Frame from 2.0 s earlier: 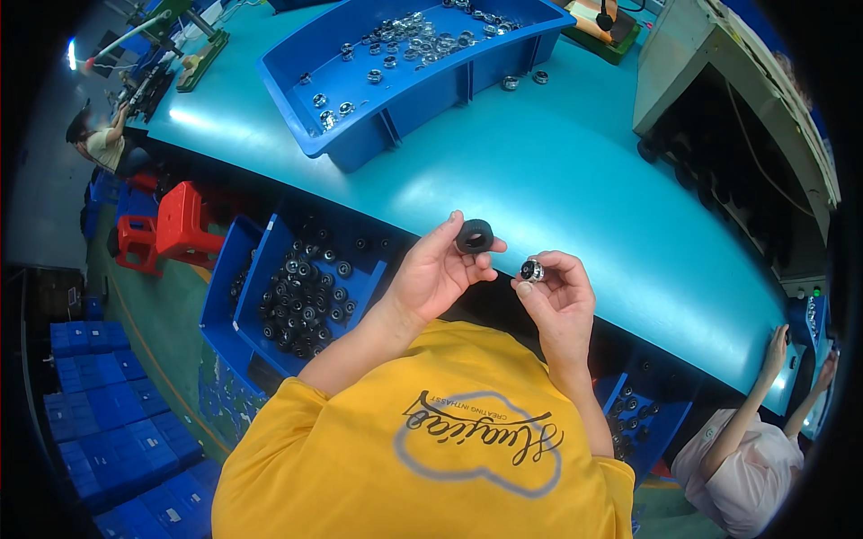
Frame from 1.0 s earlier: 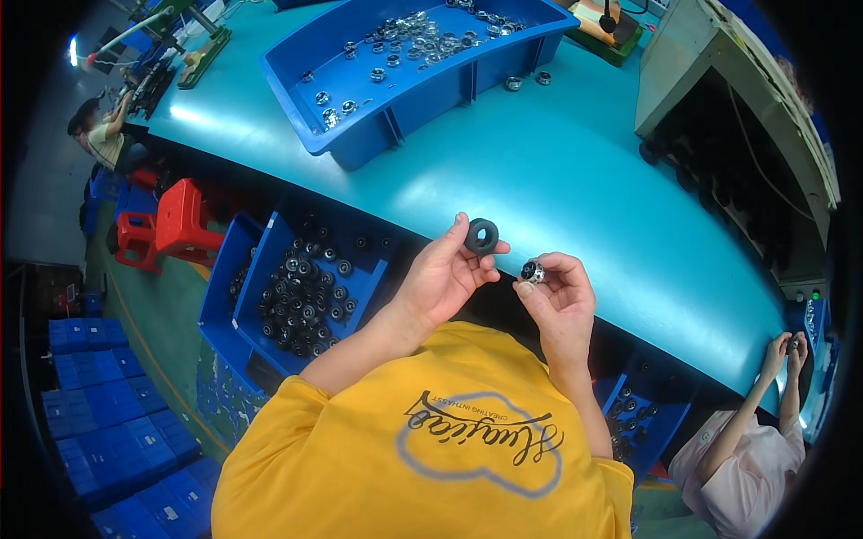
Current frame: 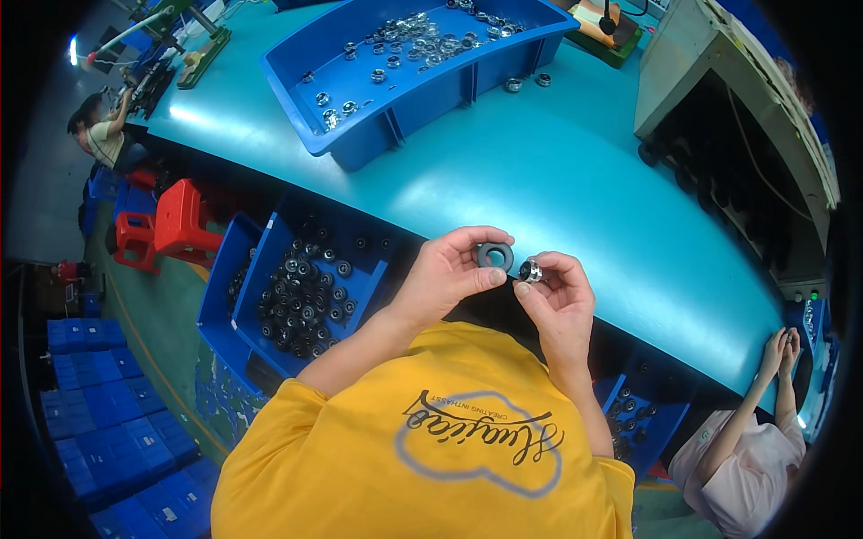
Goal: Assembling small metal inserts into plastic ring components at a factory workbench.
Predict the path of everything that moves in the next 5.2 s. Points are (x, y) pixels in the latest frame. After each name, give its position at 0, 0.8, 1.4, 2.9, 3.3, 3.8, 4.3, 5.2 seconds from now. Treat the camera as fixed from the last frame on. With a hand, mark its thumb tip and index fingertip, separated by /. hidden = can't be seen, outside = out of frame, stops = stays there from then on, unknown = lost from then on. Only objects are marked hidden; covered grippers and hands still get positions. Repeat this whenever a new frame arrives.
black plastic ring: (495, 257) (495, 252) (500, 256) (510, 263) (504, 264) (504, 272) (504, 266) (529, 262)
chrome metal insert: (530, 272) (527, 275) (524, 272) (516, 272) (504, 271) (504, 276) (503, 270) hidden
left hand: (501, 278)/(501, 236) (487, 268)/(504, 229) (495, 274)/(506, 235) (510, 283)/(520, 247) (509, 274)/(516, 248) (508, 279)/(515, 255) (508, 273)/(517, 253) (519, 280)/(536, 238)
right hand: (519, 290)/(536, 262) (518, 294)/(535, 267) (515, 291)/(532, 265) (514, 287)/(523, 271) (513, 284)/(532, 249) (510, 291)/(517, 261) (509, 286)/(519, 257) (522, 267)/(529, 253)

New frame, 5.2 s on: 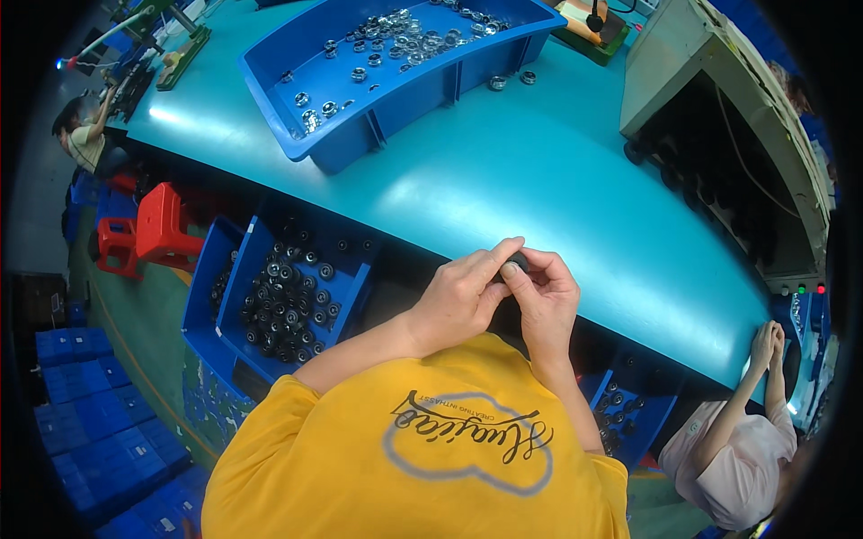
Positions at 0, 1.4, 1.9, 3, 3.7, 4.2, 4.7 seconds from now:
black plastic ring: (515, 265) (498, 268) (456, 274) hidden hidden hidden hidden
chrome metal insert: hidden (500, 272) (457, 276) hidden hidden hidden hidden
left hand: (505, 284)/(522, 242) (499, 288)/(508, 251) (451, 302)/(458, 260) (485, 259)/(526, 253) (486, 267)/(524, 259) (512, 316)/(512, 257) (511, 312)/(513, 260)
right hand: (508, 271)/(515, 256) (519, 269)/(510, 256) (544, 250)/(541, 237) (496, 304)/(524, 268) (490, 311)/(516, 273) stops

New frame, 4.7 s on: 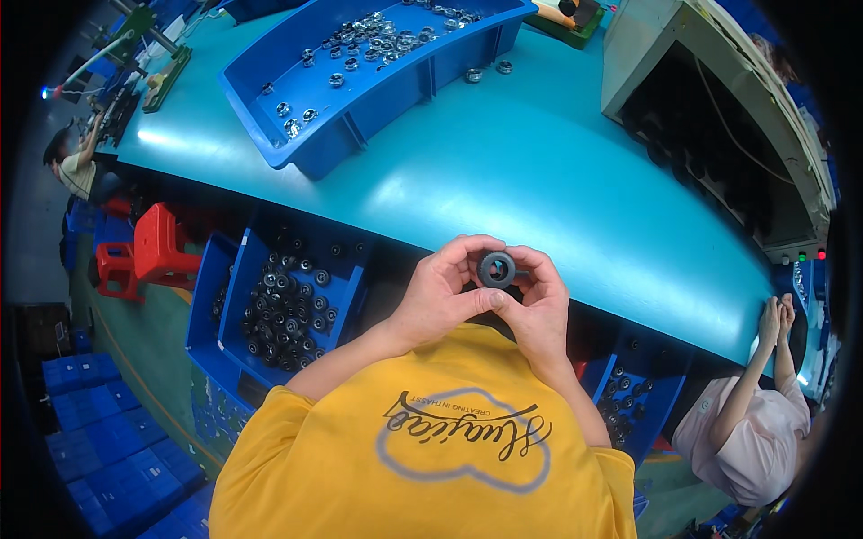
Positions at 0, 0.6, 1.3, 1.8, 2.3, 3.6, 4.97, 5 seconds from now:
black plastic ring: (496, 269) (496, 265) (464, 256) (470, 254) (493, 263) (503, 271) stops
chrome metal insert: (473, 74) (473, 74) (475, 75) (497, 133) (542, 253) (508, 278) stops
left hand: (501, 300)/(500, 248) (485, 273)/(508, 242) (439, 258)/(468, 227) (449, 256)/(476, 227) (475, 268)/(497, 237) (496, 288)/(510, 252) (498, 286)/(515, 256) (499, 287)/(515, 257)
right hand: (482, 295)/(503, 256) (482, 289)/(508, 254) (473, 92)/(479, 71) (497, 144)/(505, 133) (536, 268)/(543, 242) (506, 294)/(522, 271) (517, 288)/(521, 274) (515, 289)/(519, 274)

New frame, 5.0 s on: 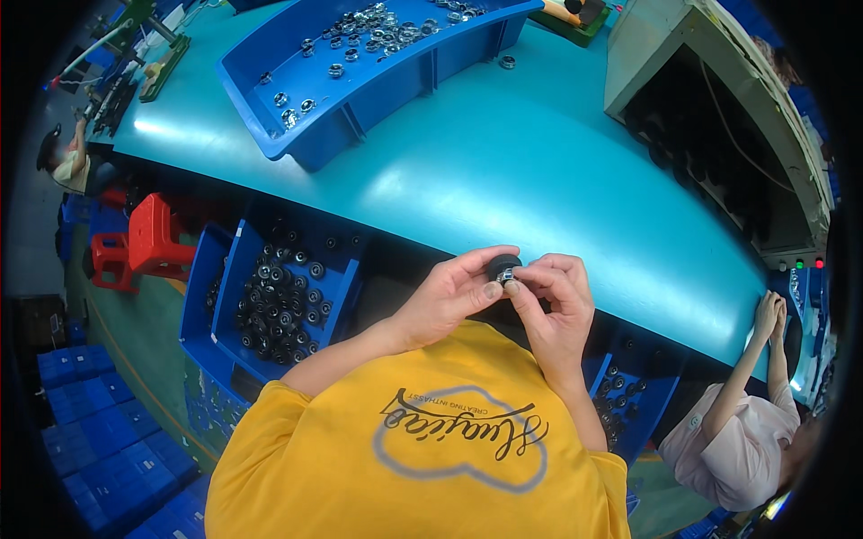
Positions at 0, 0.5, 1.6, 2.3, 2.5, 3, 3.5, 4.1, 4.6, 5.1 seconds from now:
chrome metal insert: (507, 276) (487, 274) (484, 264) (491, 269) (493, 271) hidden hidden (505, 280) (512, 283) (501, 275)
left hand: (498, 285)/(515, 255) (494, 277)/(501, 258) (493, 267)/(502, 244) (488, 268)/(500, 254) (491, 278)/(505, 253) (494, 296)/(514, 259) (504, 302)/(516, 257) (502, 298)/(517, 264) (506, 301)/(518, 266) (501, 296)/(510, 256)
right hand: (513, 287)/(518, 272) (500, 287)/(502, 262) (501, 279)/(499, 257) (494, 286)/(498, 261) (501, 282)/(504, 259) (495, 285)/(499, 273) (500, 278)/(503, 267) (508, 286)/(505, 266) (514, 285)/(511, 265) (514, 285)/(511, 261)

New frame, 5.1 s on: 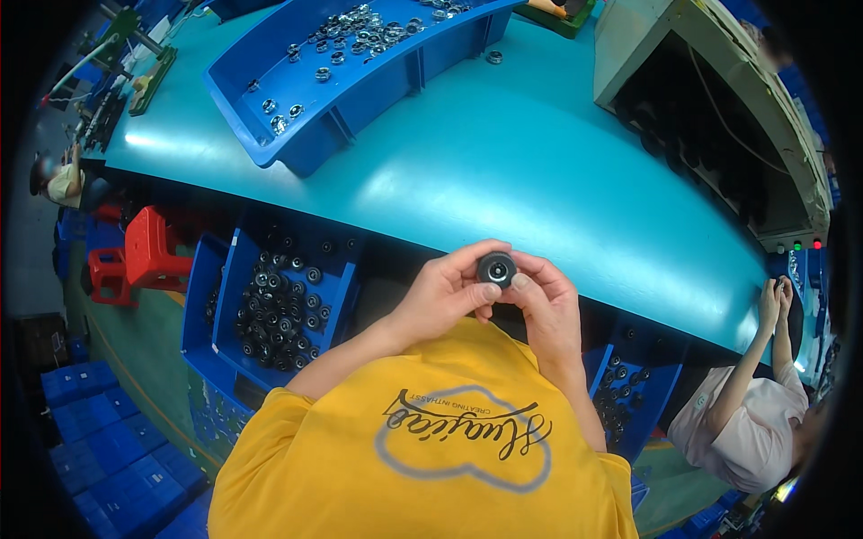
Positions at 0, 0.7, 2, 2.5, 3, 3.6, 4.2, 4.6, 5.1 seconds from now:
left hand: (499, 292)/(506, 252) (502, 294)/(503, 248) (499, 304)/(506, 257) (501, 306)/(508, 259) (490, 306)/(497, 264) (328, 299)/(325, 268) (461, 282)/(475, 266) (504, 107)/(517, 76) (516, 123)/(532, 97)
right hand: (511, 281)/(507, 257) (511, 284)/(505, 258) (515, 277)/(509, 264) (523, 275)/(511, 268) (521, 273)/(510, 265) (621, 131)/(636, 111) (655, 140)/(663, 128) (638, 175)/(638, 161) (632, 192)/(640, 167)

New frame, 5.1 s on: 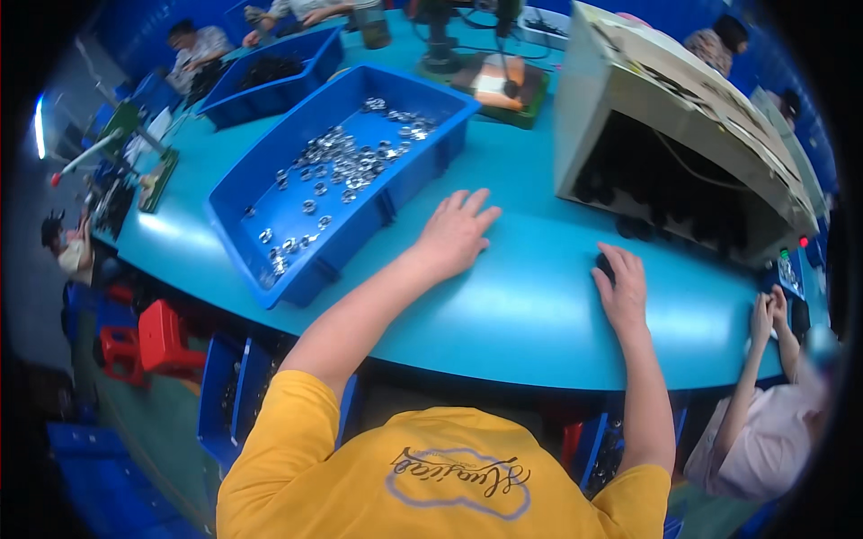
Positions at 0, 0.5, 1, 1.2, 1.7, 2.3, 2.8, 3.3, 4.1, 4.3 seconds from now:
blue plastic bin of metal inserts: (340, 175) (329, 170) (328, 162) (328, 158) (336, 145) (331, 126) (345, 126) (358, 127) (355, 136) (355, 136)
left hand: (480, 239)/(491, 211) (230, 199)/(193, 195) (233, 234)/(230, 222) (233, 234)/(225, 216) (243, 215)/(230, 197) (246, 200)/(230, 187) (260, 202)/(235, 201) (299, 237)/(271, 249) (372, 218)/(340, 200) (331, 194)/(302, 183)
right hand: (600, 274)/(604, 249) (607, 270)/(620, 238) (503, 235)/(509, 205) (463, 194)/(471, 161) (445, 181)/(462, 151) (431, 173)/(457, 138) (430, 154)/(461, 127) (422, 169)/(443, 144) (422, 289)/(413, 263) (397, 324)/(386, 298)

